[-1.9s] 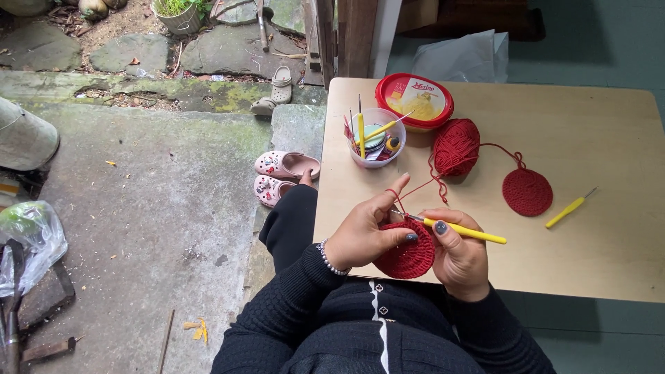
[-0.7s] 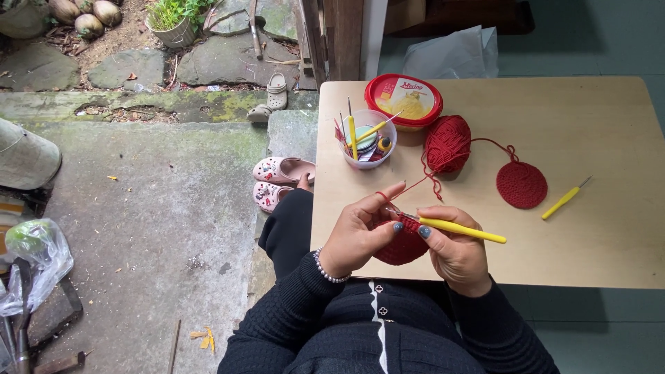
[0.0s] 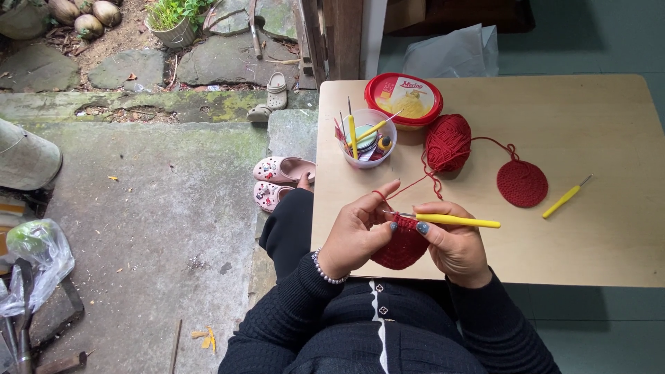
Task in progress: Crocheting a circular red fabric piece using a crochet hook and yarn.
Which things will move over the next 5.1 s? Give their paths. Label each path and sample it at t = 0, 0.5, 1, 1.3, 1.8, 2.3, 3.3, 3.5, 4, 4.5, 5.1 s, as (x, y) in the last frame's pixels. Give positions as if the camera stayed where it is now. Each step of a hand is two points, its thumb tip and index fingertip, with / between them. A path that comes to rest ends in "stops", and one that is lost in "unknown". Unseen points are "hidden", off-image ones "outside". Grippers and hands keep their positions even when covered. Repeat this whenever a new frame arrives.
red circular crochet piece: (400, 243) (398, 240) (397, 239) (391, 219) (389, 204) (397, 208) (399, 197) (401, 201) (400, 206) stops
yellow-handled crochet hook: (444, 219) (437, 217) (432, 210) (416, 179) (403, 153) (425, 160) (401, 118) (366, 122) (353, 133) (362, 138) (361, 140)
left hand: (397, 227)/(398, 183) (394, 220)/(390, 179) (392, 220)/(390, 177) (377, 191)/(370, 158) (368, 173)/(356, 144) (384, 173)/(388, 162) (388, 185)/(391, 153) (388, 186)/(392, 151) (388, 189)/(394, 153) (389, 193)/(401, 160) (392, 193)/(402, 161)
right hand: (421, 225)/(420, 208) (426, 225)/(418, 202) (413, 218)/(410, 200) (399, 201)/(394, 186) (396, 189)/(399, 183) (407, 166)/(401, 154) (407, 174)/(404, 164) (415, 172)/(413, 172) (424, 177)/(424, 179) (412, 190)/(408, 179) (418, 193)/(409, 182)

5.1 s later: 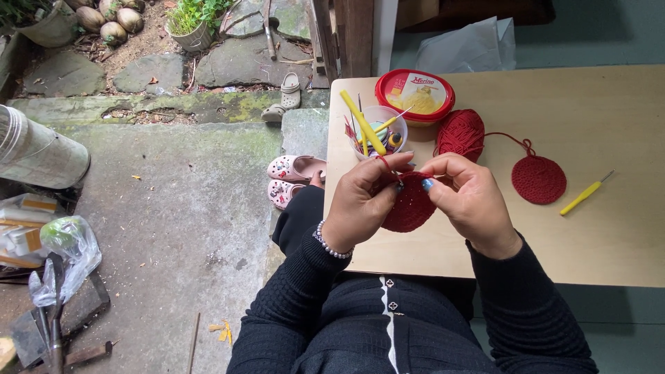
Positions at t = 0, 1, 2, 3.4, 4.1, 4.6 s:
red circular crochet piece: (408, 203) (408, 212) (416, 245) (405, 184) (409, 188) (412, 212)
yellow-handled crochet hook: (369, 133) (374, 143) (408, 168) (389, 159) (396, 167) (393, 186)
left hand: (400, 186)/(409, 153) (405, 185)/(411, 160) (416, 219)/(429, 195) (379, 175)/(375, 161) (381, 173)/(381, 165) (400, 193)/(397, 182)
right hand: (427, 186)/(418, 175) (420, 186)/(413, 183) (405, 189)/(403, 160) (423, 188)/(422, 181) (433, 193)/(426, 196) (428, 193)/(429, 192)

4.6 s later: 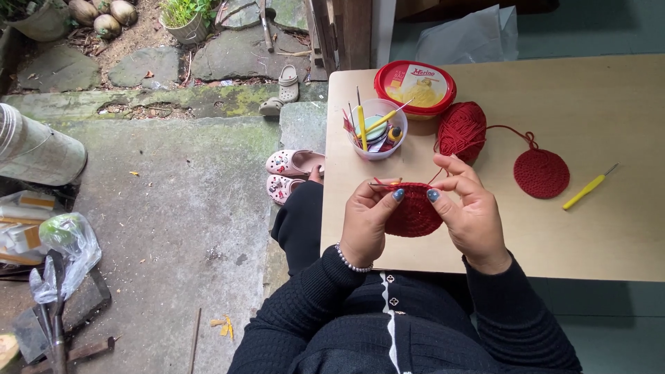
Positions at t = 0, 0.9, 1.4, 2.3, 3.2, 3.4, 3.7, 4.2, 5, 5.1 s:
red circular crochet piece: (412, 210) (412, 212) (410, 216) (410, 218) (381, 218) (382, 225) (390, 211) (404, 213) stops
yellow-handled crochet hook: (393, 184) (400, 186) (401, 188) (407, 187) (384, 199) (382, 200) (408, 197) (434, 192) (457, 194) (457, 194)
left hand: (400, 191)/(397, 180) (401, 202)/(396, 188) (401, 199)/(396, 183) (391, 188)/(394, 187) (357, 185)/(373, 184) (356, 189)/(373, 180) (384, 208)/(371, 161) (396, 201)/(371, 144) (403, 203)/(372, 145) (405, 204)/(376, 144)
right hand: (429, 191)/(429, 190) (419, 206)/(420, 194) (418, 201)/(417, 196) (416, 203)/(413, 200) (382, 221)/(380, 193) (378, 214)/(378, 198) (418, 209)/(405, 189) (440, 194)/(430, 178) (431, 192)/(440, 179) (430, 194)/(440, 179)

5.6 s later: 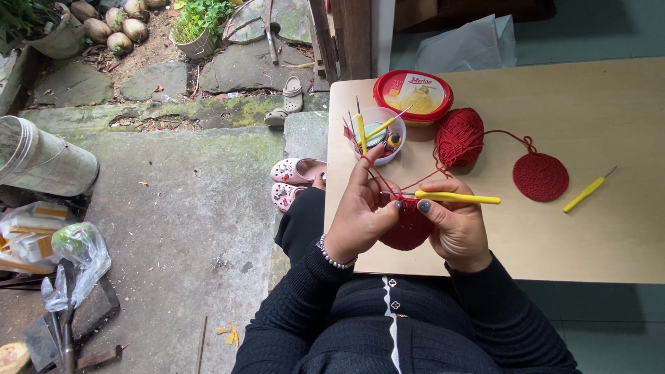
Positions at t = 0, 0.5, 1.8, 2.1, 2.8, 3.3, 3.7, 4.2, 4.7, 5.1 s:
yellow-handled crochet hook: (444, 196) (441, 195) (435, 233) (441, 225) (457, 220) (459, 223) (463, 229) (456, 224) (453, 226) (451, 217)
left hand: (401, 209)/(382, 147) (401, 206)/(390, 151) (403, 210)/(355, 149) (414, 211)/(383, 152) (422, 230)/(429, 195) (410, 209)/(401, 172) (404, 208)/(392, 167) (403, 209)/(380, 159) (408, 206)/(387, 156) (412, 211)/(391, 155)
right hand: (422, 202)/(429, 187) (421, 200)/(423, 185) (418, 231)/(420, 217) (427, 216)/(438, 211) (439, 216)/(437, 199) (444, 219)/(440, 202) (449, 224)/(448, 209) (446, 220)/(441, 204) (439, 220)/(432, 202) (442, 214)/(439, 193)

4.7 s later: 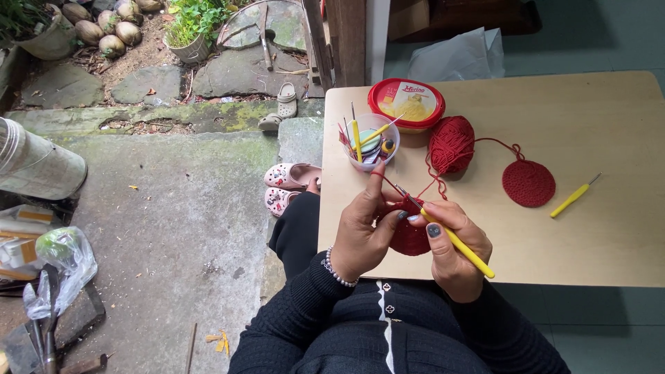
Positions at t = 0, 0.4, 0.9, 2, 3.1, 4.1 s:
red circular crochet piece: (407, 229) (410, 229) (411, 228) (410, 240) (414, 221) (408, 207)
yellow-handled crochet hook: (446, 232) (444, 222) (450, 229) (482, 233) (475, 244) (449, 222)
left hand: (402, 212)/(382, 162) (406, 217)/(386, 162) (412, 222)/(408, 169) (407, 232)/(416, 190) (405, 214)/(422, 199) (404, 207)/(403, 174)
right hand: (432, 226)/(425, 208) (434, 219)/(431, 199) (433, 218)/(427, 207) (465, 231)/(447, 226) (464, 236)/(441, 230) (443, 211)/(432, 201)

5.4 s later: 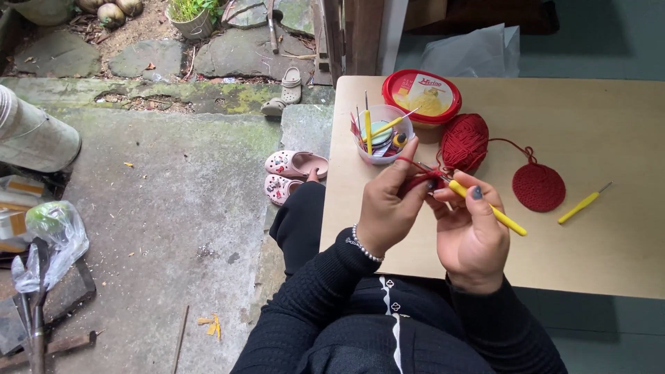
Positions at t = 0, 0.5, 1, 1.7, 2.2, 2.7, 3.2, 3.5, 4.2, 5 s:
red circular crochet piece: (423, 183) (424, 183) (420, 219) (429, 216) (418, 210) (425, 212) (418, 206) (419, 226) (419, 243) (412, 248)
yellow-handled crochet hook: (475, 201) (461, 207) (491, 225) (487, 220) (467, 221) (474, 231) (462, 226) (484, 229) (498, 250) (492, 261)
left hand: (428, 182)/(415, 139) (423, 185)/(415, 148) (426, 214)/(427, 168) (421, 207)/(432, 171) (425, 216)/(407, 153) (431, 216)/(407, 155) (421, 204)/(396, 157) (422, 228)/(412, 165) (418, 245)/(439, 187) (406, 247)/(438, 195)
right hand: (472, 190)/(460, 175) (461, 199)/(452, 185) (472, 222)/(460, 209) (482, 214)/(465, 204) (461, 210)/(447, 203) (470, 216)/(460, 209) (464, 220)/(455, 208) (476, 226)/(464, 213) (479, 251)/(466, 242) (475, 264)/(460, 254)

